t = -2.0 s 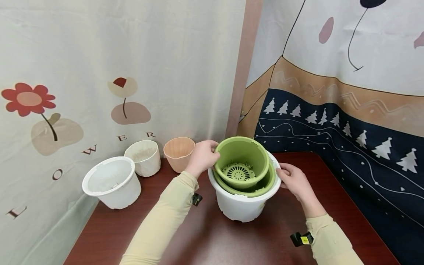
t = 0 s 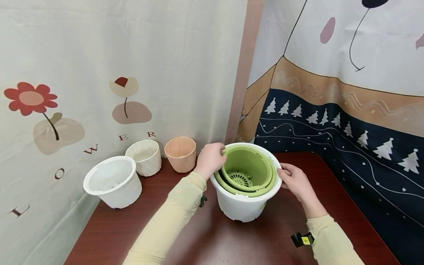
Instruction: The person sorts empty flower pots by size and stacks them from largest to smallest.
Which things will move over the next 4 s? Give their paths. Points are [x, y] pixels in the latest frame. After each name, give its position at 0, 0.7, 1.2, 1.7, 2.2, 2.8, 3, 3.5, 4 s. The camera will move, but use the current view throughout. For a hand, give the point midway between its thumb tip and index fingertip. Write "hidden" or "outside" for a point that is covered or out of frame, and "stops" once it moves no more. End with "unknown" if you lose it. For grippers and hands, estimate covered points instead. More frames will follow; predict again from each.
left hand: [219, 151] [213, 151] [208, 155] [197, 160] [181, 165] [157, 168] [148, 168] [125, 169] [100, 172]

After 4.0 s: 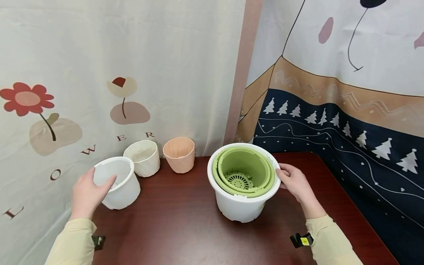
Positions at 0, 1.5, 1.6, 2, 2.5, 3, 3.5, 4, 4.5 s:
medium white flower pot: [113, 183] [113, 183] [113, 183] [111, 182] [111, 182] [113, 184] [117, 187] [123, 187] [134, 184]
left hand: [97, 173] [75, 184] unknown

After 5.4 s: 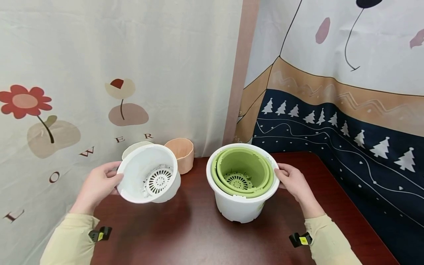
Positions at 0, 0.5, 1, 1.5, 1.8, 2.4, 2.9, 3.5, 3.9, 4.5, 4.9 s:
medium white flower pot: [148, 174] [155, 163] [167, 154] [177, 145] [191, 140] [213, 137] [228, 139] [237, 147] [242, 152] [246, 159] [245, 161]
left hand: [117, 170] [122, 157] [134, 146] [146, 136] [159, 129] [182, 124] [198, 125] [208, 130] [213, 134] [219, 141] [217, 145]

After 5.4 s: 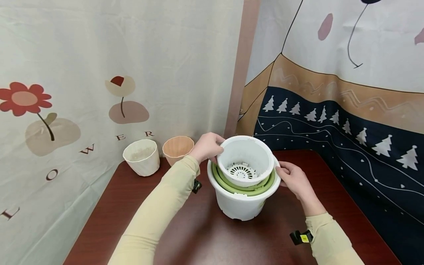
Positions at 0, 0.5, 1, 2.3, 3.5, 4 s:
left hand: [217, 148] [219, 150] [210, 146] [190, 150] [183, 156] [180, 156]

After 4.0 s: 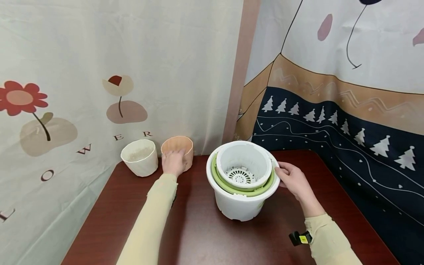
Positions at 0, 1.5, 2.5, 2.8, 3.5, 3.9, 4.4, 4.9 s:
peach flower pot: [178, 152] [181, 161] [184, 158] [185, 154] [184, 142] [188, 136] [194, 131] [206, 126]
left hand: [179, 156] [177, 165] [177, 166] [179, 163] [178, 152] [180, 147] [183, 142] [191, 140]

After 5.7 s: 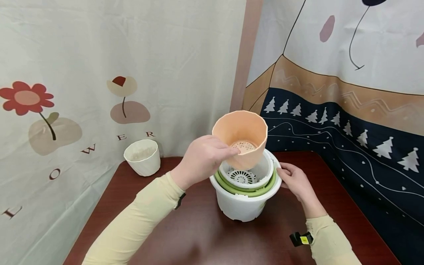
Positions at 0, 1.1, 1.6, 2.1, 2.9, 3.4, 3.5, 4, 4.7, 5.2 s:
peach flower pot: [240, 140] [246, 160] [246, 162] stops
left hand: [226, 153] [234, 173] [235, 178] [236, 178] [230, 170] [216, 163] [214, 163] [201, 162] [190, 165] [183, 167]

